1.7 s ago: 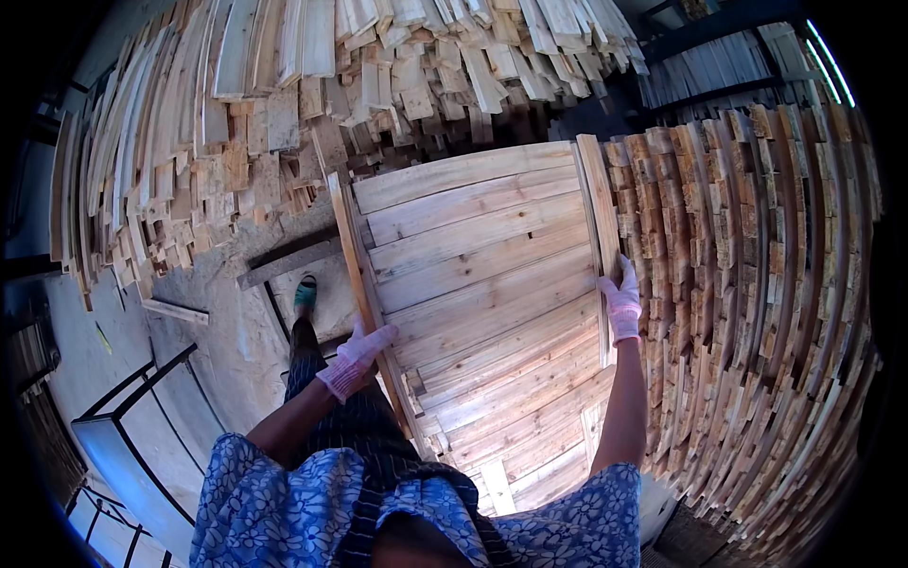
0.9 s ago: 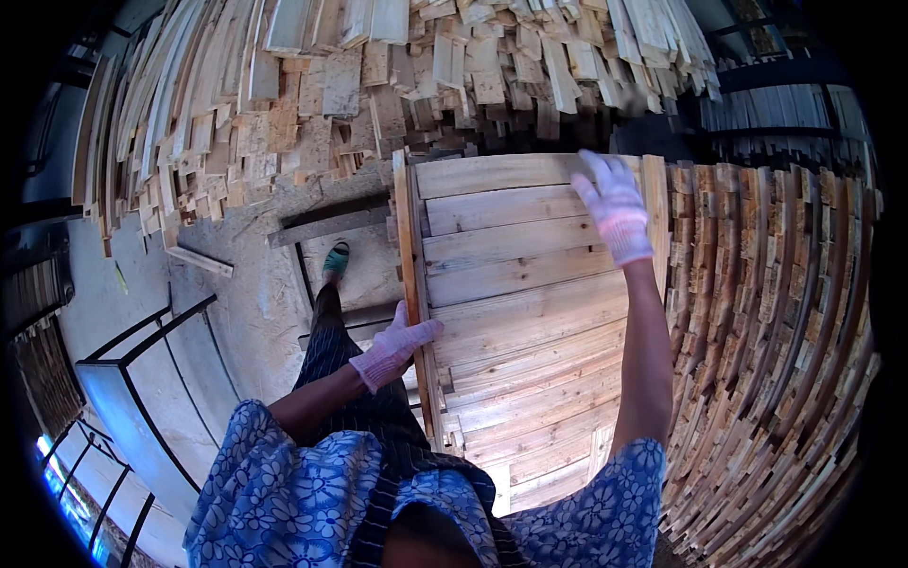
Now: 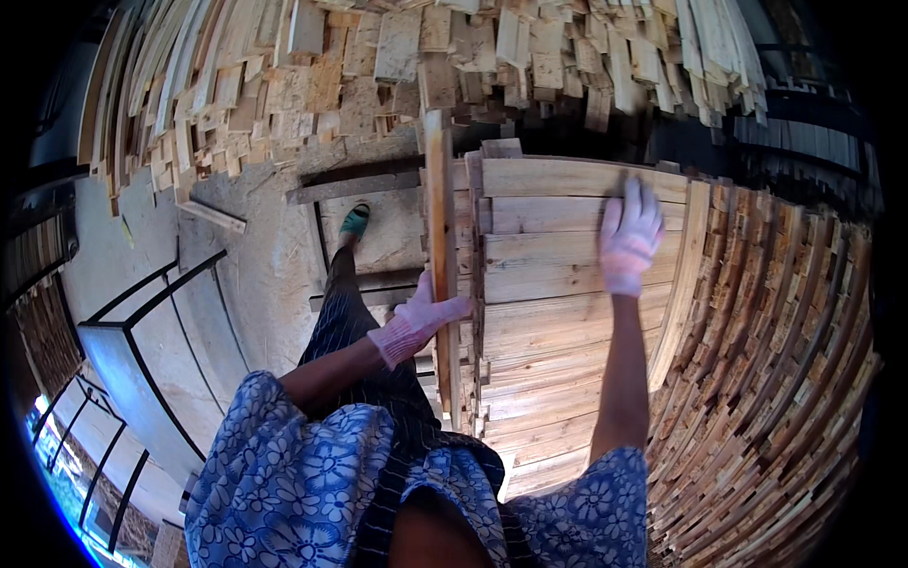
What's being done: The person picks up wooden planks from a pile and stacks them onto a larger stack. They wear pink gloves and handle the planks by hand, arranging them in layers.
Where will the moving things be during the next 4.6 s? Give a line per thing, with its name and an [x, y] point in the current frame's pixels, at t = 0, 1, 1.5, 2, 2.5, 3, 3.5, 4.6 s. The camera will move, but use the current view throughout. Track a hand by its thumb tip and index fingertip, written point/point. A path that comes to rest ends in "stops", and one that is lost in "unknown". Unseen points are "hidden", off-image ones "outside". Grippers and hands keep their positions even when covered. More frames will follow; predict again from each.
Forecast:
tan wooden spacer slats: [441, 270] [442, 235] [481, 336] [533, 341] [576, 350] stops
large bundle of wooden planks: hidden hidden hidden hidden [91, 133] [99, 112] [120, 86] [129, 109]
left hand: [468, 304]/[427, 273] [479, 322]/[462, 301] [495, 355]/[510, 361] [425, 347]/[424, 322] [266, 247]/[270, 238] [84, 110]/[83, 108] [112, 89]/[118, 104] [114, 116]/[141, 117]
right hand: [614, 205]/[629, 188] [555, 356]/[585, 354] [512, 400]/[533, 357] [518, 339]/[566, 331] [526, 341]/[569, 323] [170, 155]/[178, 150] [128, 119]/[145, 125] [133, 124]/[179, 105]

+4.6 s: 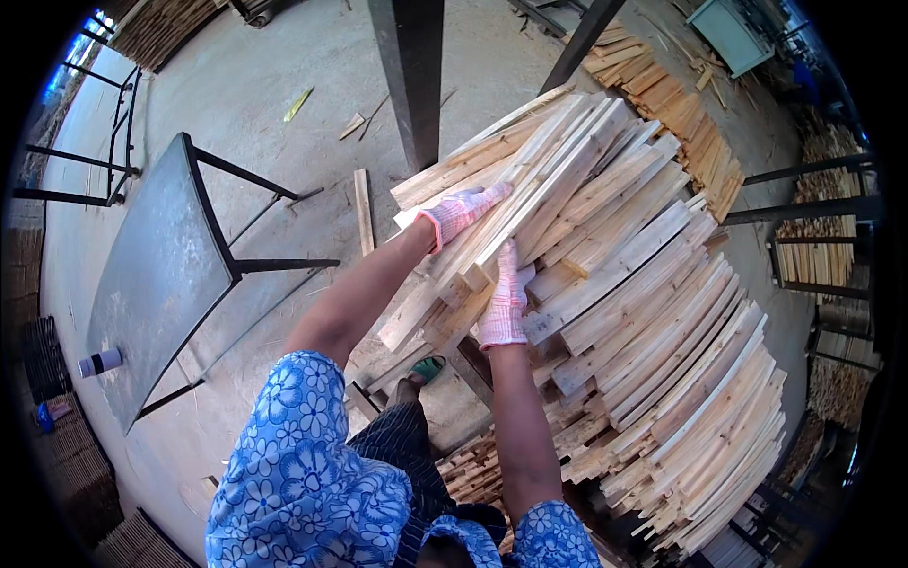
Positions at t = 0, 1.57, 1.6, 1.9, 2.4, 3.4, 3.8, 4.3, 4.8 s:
large bundle of wooden planks: [518, 206] outside outside outside outside outside outside outside outside
left hand: [509, 189]/[496, 202] outside outside outside outside outside outside outside outside
right hand: [509, 244]/[521, 259] outside outside outside outside outside outside outside outside

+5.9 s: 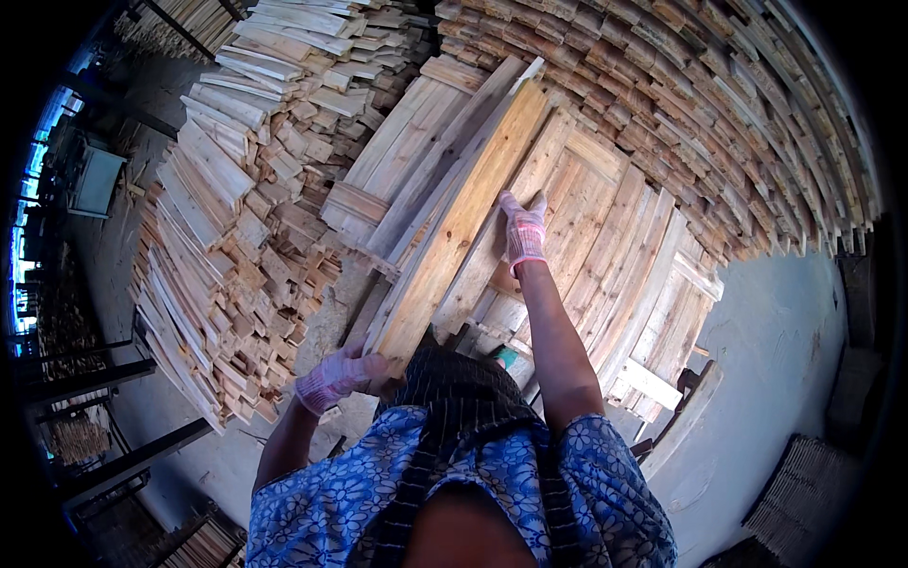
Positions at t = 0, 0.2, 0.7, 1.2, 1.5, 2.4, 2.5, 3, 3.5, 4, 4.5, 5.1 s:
large bundle of wooden planks: [451, 220] [483, 186] [483, 189] [464, 151] [475, 177] [671, 344] [668, 338] [656, 311] [645, 298] stops
small bunch of pale planks: hidden hidden hidden hidden hidden hidden hidden hidden hidden [182, 280] [183, 235] [173, 262]
left hand: [382, 355]/[393, 345] [424, 318]/[408, 286] [464, 294]/[461, 252] [431, 182]/[408, 156] [444, 186]/[432, 159] [642, 375]/[654, 345] [631, 378]/[648, 352] [597, 416]/[625, 392] [562, 341]/[573, 319] [248, 286]/[227, 288] [247, 246]/[221, 248] [224, 288]/[195, 286]
right hand: [506, 192]/[539, 194] [548, 231]/[582, 230] [662, 328]/[681, 323] [599, 260]/[613, 241] [508, 166]/[531, 175] [680, 340]/[697, 340] [677, 337]/[695, 339] [672, 311]/[683, 302] [550, 369]/[554, 346] [376, 371]/[372, 364] [326, 329]/[325, 320] [359, 301]/[358, 288]

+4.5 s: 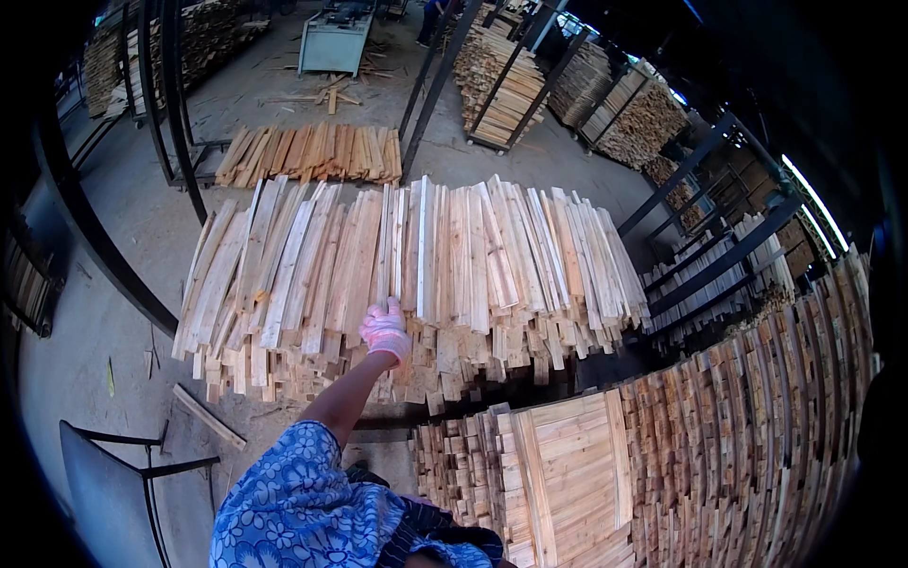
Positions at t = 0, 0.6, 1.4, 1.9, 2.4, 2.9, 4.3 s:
small bunch of pale planks: [393, 256] [381, 270] [359, 300] [490, 384] [607, 474] [594, 491] outside
left hand: [405, 332]/[388, 300] [375, 342]/[349, 295] [348, 353]/[335, 339] [454, 456]/[436, 403] [537, 511]/[551, 470] [532, 513]/[543, 468] outside
right hand: [400, 462]/[398, 452] [453, 479]/[453, 467] [469, 504]/[471, 491] [475, 522]/[477, 506] outside/[460, 563] [583, 506]/[585, 502] outside

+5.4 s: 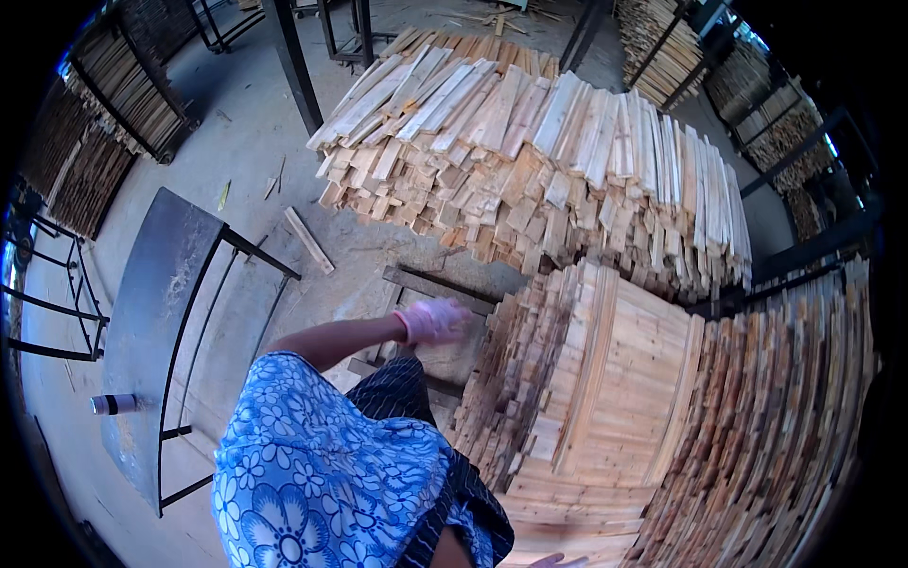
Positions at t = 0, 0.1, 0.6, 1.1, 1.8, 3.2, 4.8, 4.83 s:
pair of whitish wooden slats: hidden [464, 109] [460, 95] [448, 102] [521, 142] [558, 533] [616, 531] [623, 516]
pair of yellowish wooden planks: hidden hidden [516, 124] [516, 124] [462, 134] [599, 396] [620, 399] [615, 376]
left hand: [463, 335]/[472, 309] [446, 256]/[447, 231] [430, 153]/[406, 125] [441, 120]/[428, 117] [434, 157]/[430, 159] [601, 425]/[627, 394] [629, 412]/[627, 385] [632, 401]/[625, 376]
right hand: [550, 517]/[581, 519] [537, 464]/[569, 456] [453, 145]/[461, 132] [449, 121]/[443, 133] [503, 166]/[519, 170] [484, 549]/[512, 558] [645, 491]/[665, 475] [654, 474]/[675, 458]

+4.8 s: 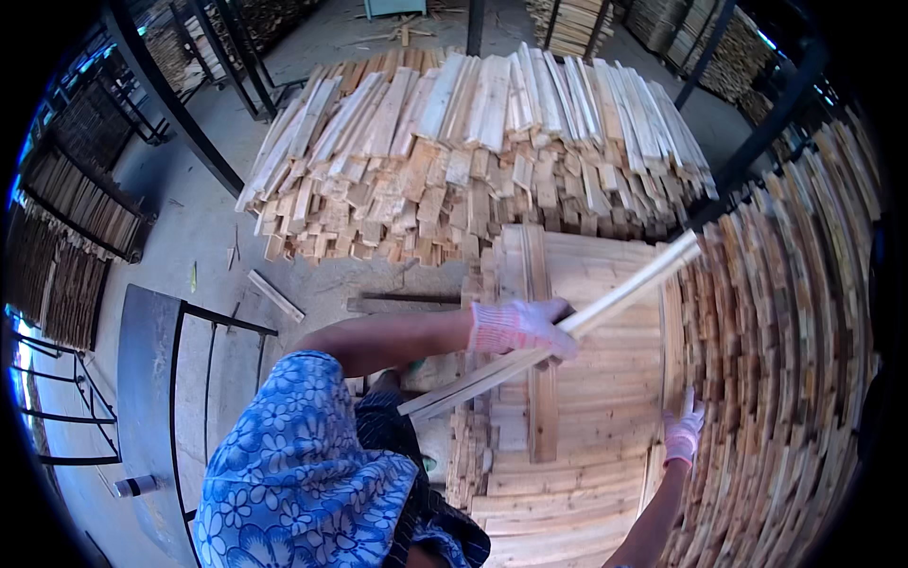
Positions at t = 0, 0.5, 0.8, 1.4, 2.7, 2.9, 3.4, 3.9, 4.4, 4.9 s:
pair of whitish wooden slats: [657, 476] [667, 454] [684, 427] [676, 414] [651, 517] stops
pair of yellowish wooden planks: [560, 334] [416, 60] [418, 119] [409, 114] hidden hidden hidden hidden hidden hidden
pair of light wooden slats: hidden [380, 122] [380, 122] [381, 140] [566, 531] [547, 518] [454, 516] [474, 521] [503, 525] [530, 511]
left hand: [577, 355]/[569, 330] [430, 68]/[407, 59] [445, 117]/[420, 102] [394, 127]/[389, 122] [515, 544]/[541, 515] [547, 543]/[553, 531] [469, 513]/[468, 514] [485, 521]/[489, 522] outside [433, 486]/[442, 479]
right hand: [670, 423]/[688, 398] [664, 395]/[683, 360] [666, 352]/[689, 326] [660, 346]/[680, 318] [481, 534]/[546, 541] [463, 565]/[527, 547] outside outside outside [516, 563]/[538, 546]

